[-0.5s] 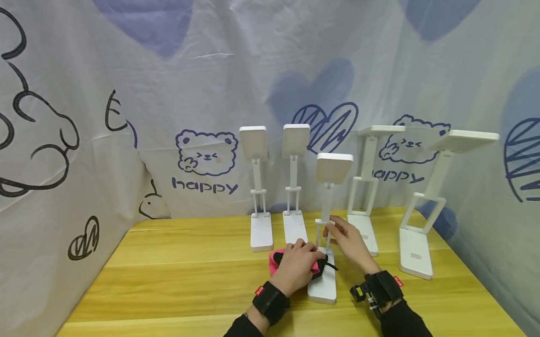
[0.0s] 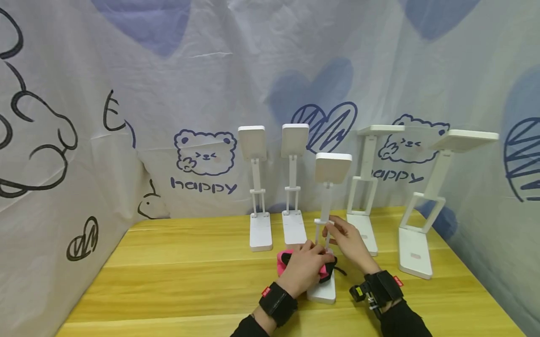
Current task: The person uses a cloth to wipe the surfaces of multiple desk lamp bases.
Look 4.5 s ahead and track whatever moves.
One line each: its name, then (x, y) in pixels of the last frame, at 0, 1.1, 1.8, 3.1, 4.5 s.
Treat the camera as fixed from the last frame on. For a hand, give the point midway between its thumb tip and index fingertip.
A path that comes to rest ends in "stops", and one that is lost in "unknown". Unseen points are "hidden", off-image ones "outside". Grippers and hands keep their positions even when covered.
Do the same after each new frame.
pink and black cloth: (307, 265) (304, 287) (297, 278) (305, 266) (307, 295)
left hand: (323, 260) (307, 287) (299, 275) (322, 260) (311, 293)

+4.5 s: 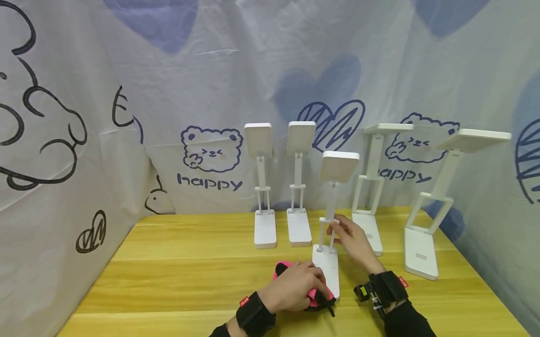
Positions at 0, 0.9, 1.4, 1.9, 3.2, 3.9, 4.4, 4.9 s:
pink and black cloth: (310, 292) (298, 267) (302, 262) (312, 263) (299, 271) (296, 259) (298, 262) (310, 265)
left hand: (315, 291) (311, 263) (317, 253) (328, 258) (306, 269) (313, 256) (316, 254) (328, 257)

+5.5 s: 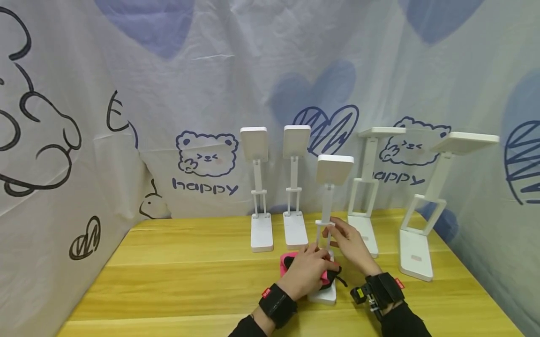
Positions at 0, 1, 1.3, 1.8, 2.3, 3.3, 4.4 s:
pink and black cloth: (310, 269) (308, 287) (299, 284) (291, 283) (283, 280) stops
left hand: (329, 268) (313, 286) (306, 283) (298, 281) (288, 277) stops
right hand: (322, 222) (321, 221) (321, 220) (321, 220) (321, 238) (305, 278) (307, 271)

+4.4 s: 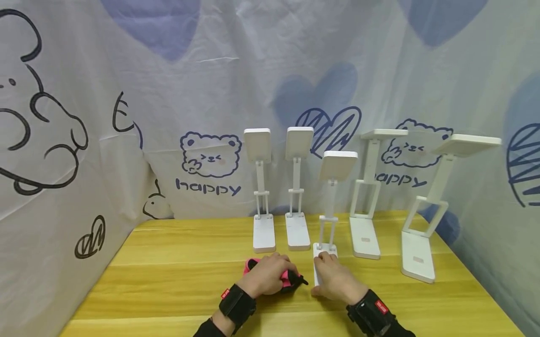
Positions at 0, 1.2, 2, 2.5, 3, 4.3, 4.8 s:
white folding desk lamp: (329, 218) (329, 194) (329, 190) stops
right hand: (309, 271) (315, 240) (314, 234) (324, 224) (358, 196) (373, 183) (375, 189)

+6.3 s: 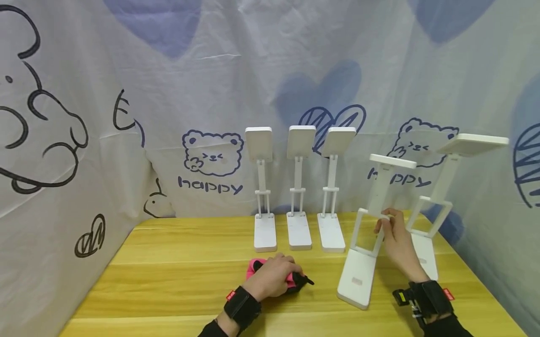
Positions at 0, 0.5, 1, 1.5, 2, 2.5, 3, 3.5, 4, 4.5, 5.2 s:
pink and black cloth: (287, 277) (299, 276) (319, 267) (333, 265) (334, 263) (342, 266) (344, 277) (335, 280) (327, 269) (335, 267) (346, 268)
left hand: (295, 275) (304, 268) (321, 255) (335, 254) (346, 256) (358, 264) (352, 281) (337, 282) (339, 266) (349, 258) (365, 272)

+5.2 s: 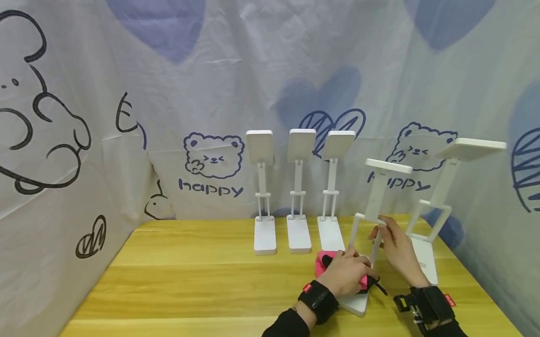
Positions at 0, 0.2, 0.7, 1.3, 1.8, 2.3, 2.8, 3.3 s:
pink and black cloth: (346, 271) (347, 277) (342, 292) (333, 283) (329, 274) (332, 269) (342, 271) (344, 280)
left hand: (364, 275) (361, 282) (347, 297) (338, 282) (344, 269) (350, 261) (363, 269) (360, 284)

